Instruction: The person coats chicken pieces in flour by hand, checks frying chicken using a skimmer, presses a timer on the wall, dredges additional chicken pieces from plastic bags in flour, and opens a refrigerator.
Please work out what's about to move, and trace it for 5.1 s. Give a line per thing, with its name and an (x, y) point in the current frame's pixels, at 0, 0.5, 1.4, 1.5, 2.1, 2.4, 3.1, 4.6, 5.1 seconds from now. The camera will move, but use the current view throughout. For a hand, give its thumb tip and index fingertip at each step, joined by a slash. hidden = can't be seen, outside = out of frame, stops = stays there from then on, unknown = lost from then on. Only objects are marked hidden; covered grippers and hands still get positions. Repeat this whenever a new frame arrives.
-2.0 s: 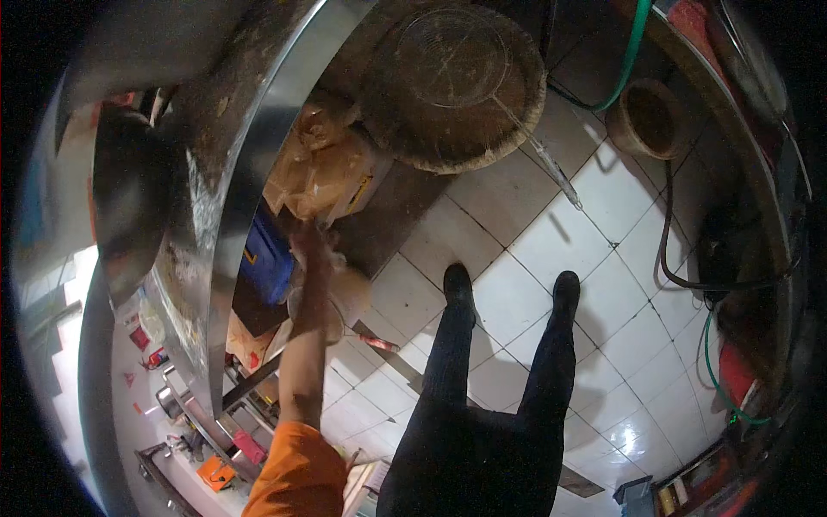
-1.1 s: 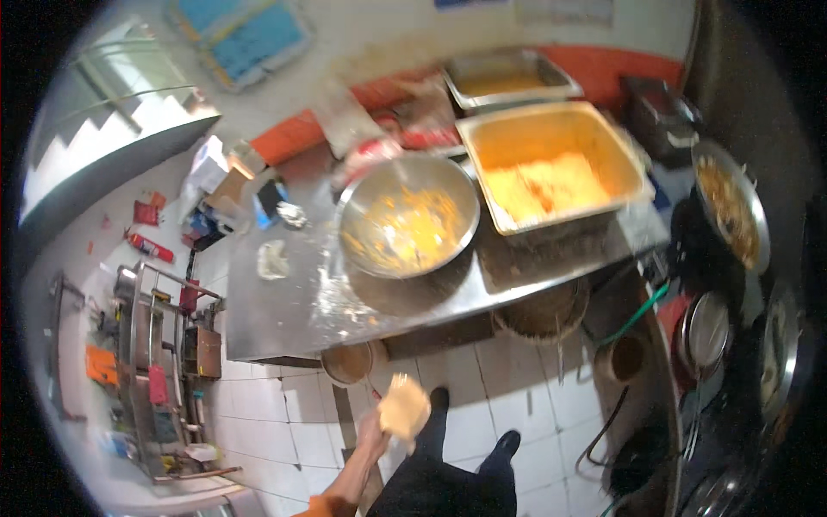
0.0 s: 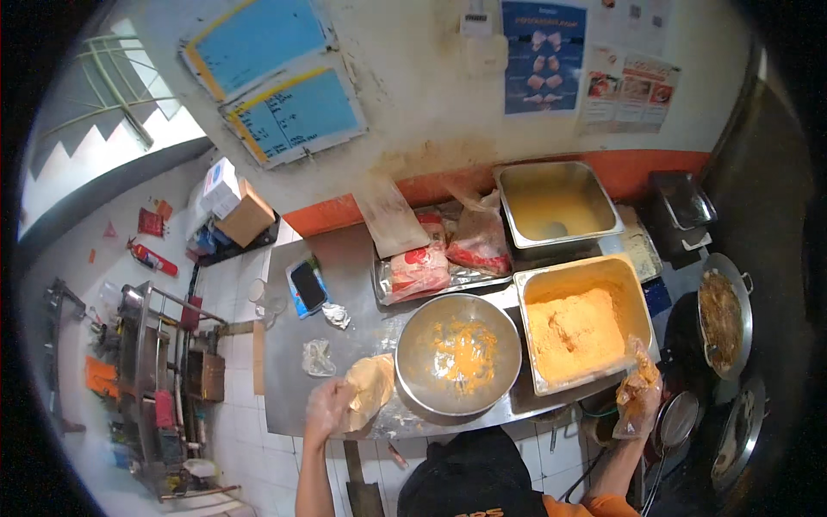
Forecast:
clear plastic bag of orange flour: (368, 388) (365, 385) (375, 373) (367, 380) hidden hidden (382, 376) (364, 390) (365, 391)
left hand: (355, 387)/(350, 384) (367, 413)/(347, 416) (371, 373)/(366, 383) (359, 373)/(357, 378) (364, 350)/(365, 351) (353, 352)/(354, 351) (383, 392)/(377, 395) (345, 390)/(340, 393) (355, 403)/(344, 407)
right hand: (633, 377)/(637, 341) (581, 262)/(576, 240) (468, 226)/(455, 223) (413, 229)/(404, 223) (336, 275)/(333, 271) (355, 296)/(351, 292) (445, 275)/(440, 266) (477, 314)/(474, 312) (449, 301)/(434, 292)

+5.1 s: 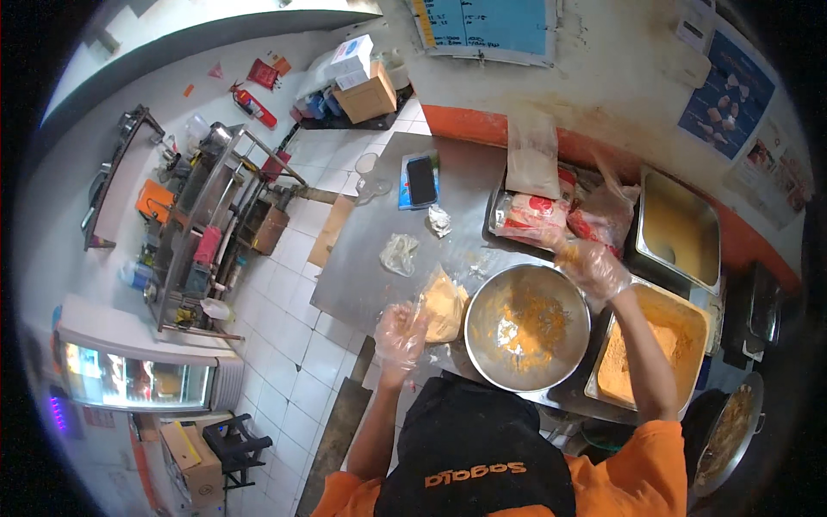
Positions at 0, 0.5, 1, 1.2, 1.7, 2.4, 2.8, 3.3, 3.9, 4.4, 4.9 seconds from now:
clear plastic bag of orange flour: (441, 308) (442, 310) (445, 318) (450, 313) (446, 316) (445, 322) (439, 325) (444, 329) (448, 318) (449, 316) (440, 329)
small knife with orange handle: hidden (466, 311) (455, 300) (438, 284) (463, 274) hidden hidden hidden hidden hidden hidden
left hand: (425, 315)/(412, 313) (427, 313)/(420, 308) (432, 318)/(426, 315) (441, 318)/(437, 314) (434, 322)/(427, 316) (444, 285)/(433, 273) (419, 301)/(420, 296) (412, 322)/(412, 316) (433, 340)/(435, 342) (434, 336)/(432, 334) (440, 350)/(421, 334)
right hand: (563, 264)/(554, 248) (501, 330)/(505, 325) (484, 326)/(487, 314) (477, 311)/(477, 302) (488, 302)/(493, 291) (575, 242)/(581, 208) (458, 312)/(449, 297) (474, 315)/(465, 299) (450, 279)/(456, 274) (480, 295)/(469, 269) (451, 319)/(448, 301)

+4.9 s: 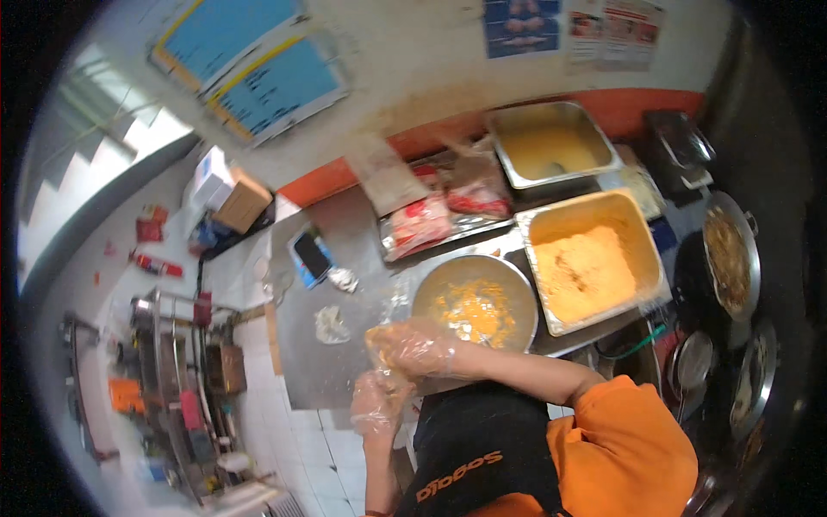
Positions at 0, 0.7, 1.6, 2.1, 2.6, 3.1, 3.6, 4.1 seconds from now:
clear plastic bag of orange flour: (394, 366) (402, 348) (556, 305) (553, 292) (554, 289) (571, 283) (406, 297) (340, 344)
left hand: (407, 382)/(383, 379) (368, 353)/(370, 342) (570, 220)/(578, 216) (556, 235)/(552, 229) (567, 234)/(552, 229) (538, 241)/(535, 242) (337, 296)/(341, 296) (310, 354)/(312, 351)
right hand: (397, 352)/(386, 339) (432, 355)/(429, 308) (556, 322)/(541, 316) (579, 305)/(554, 303) (574, 320)/(542, 313) (589, 330)/(588, 266) (441, 316)/(412, 260) (537, 273)/(527, 241)

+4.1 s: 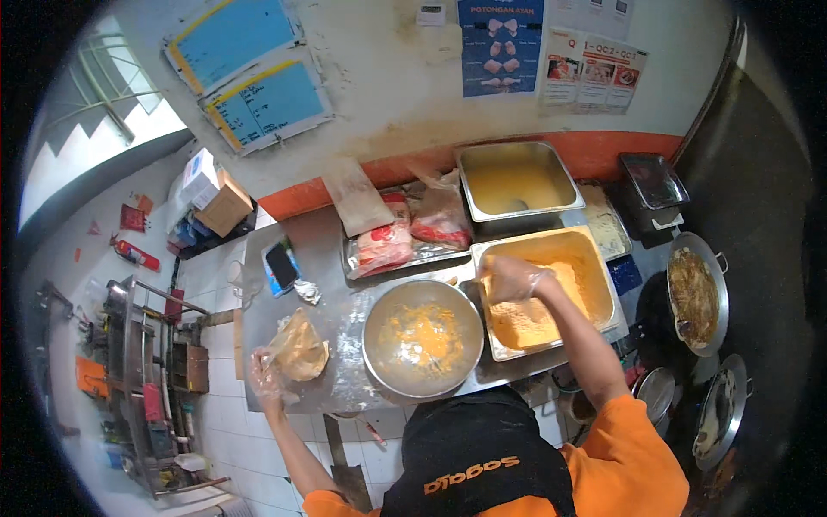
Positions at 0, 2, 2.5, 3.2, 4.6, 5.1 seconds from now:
clear plastic bag of orange flour: (297, 349) (323, 339) stops
left hand: (269, 354)/(272, 352) (525, 302)/(519, 301) (522, 286)/(514, 293) (505, 276)/(504, 278) (521, 303)/(508, 291) (523, 276)/(518, 282)
right hand: (488, 302)/(482, 271) (567, 281)/(563, 274) (540, 308)/(531, 284) (550, 301)/(544, 292) (566, 290)/(556, 268) (534, 306)/(543, 295)

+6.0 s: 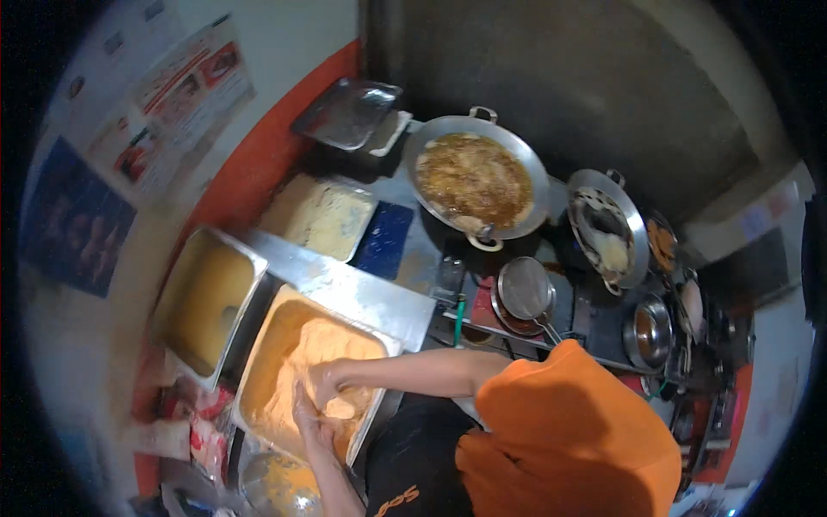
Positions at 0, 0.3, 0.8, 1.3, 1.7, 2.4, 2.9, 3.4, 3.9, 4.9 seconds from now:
flour-coated chicken pieces: hidden hidden (340, 385) (310, 371) (334, 378) (312, 376) (326, 375) (305, 384) (327, 380) (322, 378)
left hand: (302, 376)/(308, 371) (276, 373)/(278, 370) (314, 380)/(312, 384) (277, 367)/(288, 366) (315, 380)/(316, 383) (280, 384)/(296, 377) (314, 379)/(315, 383) (284, 372)/(295, 370) (306, 382)/(309, 384) (308, 384)/(308, 385)
right hand: (332, 390)/(333, 374) (317, 351)/(328, 337) (342, 397)/(335, 367) (305, 365)/(309, 338) (339, 398)/(332, 373) (313, 371)/(313, 358) (328, 395)/(309, 368) (309, 389)/(303, 358) (330, 388)/(308, 360) (332, 392)/(315, 369)

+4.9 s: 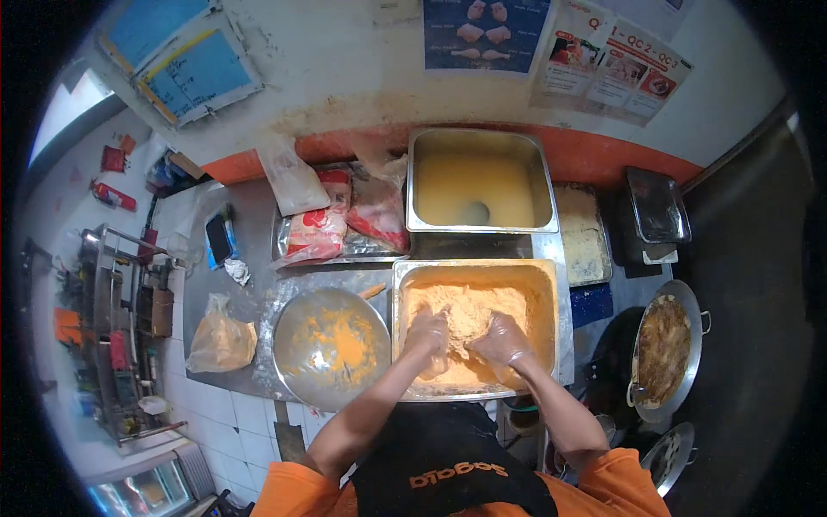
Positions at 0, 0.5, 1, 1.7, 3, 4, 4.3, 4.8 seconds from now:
flour-coated chicken pieces: (465, 324) (462, 313) (470, 323) (466, 344) (463, 330) (460, 328) (453, 306) (465, 340)
left hand: (448, 312)/(442, 311) (443, 293)/(444, 298) (454, 310)/(445, 313) (461, 323)/(437, 323) (446, 315)/(438, 313) (436, 313)/(439, 318) (433, 275)/(435, 282) (459, 318)/(446, 323)
right hand: (468, 344)/(474, 315) (460, 326)/(467, 307) (477, 339)/(485, 321) (472, 352)/(488, 322) (459, 337)/(466, 306) (466, 343)/(469, 311) (459, 299)/(469, 285) (453, 348)/(460, 324)

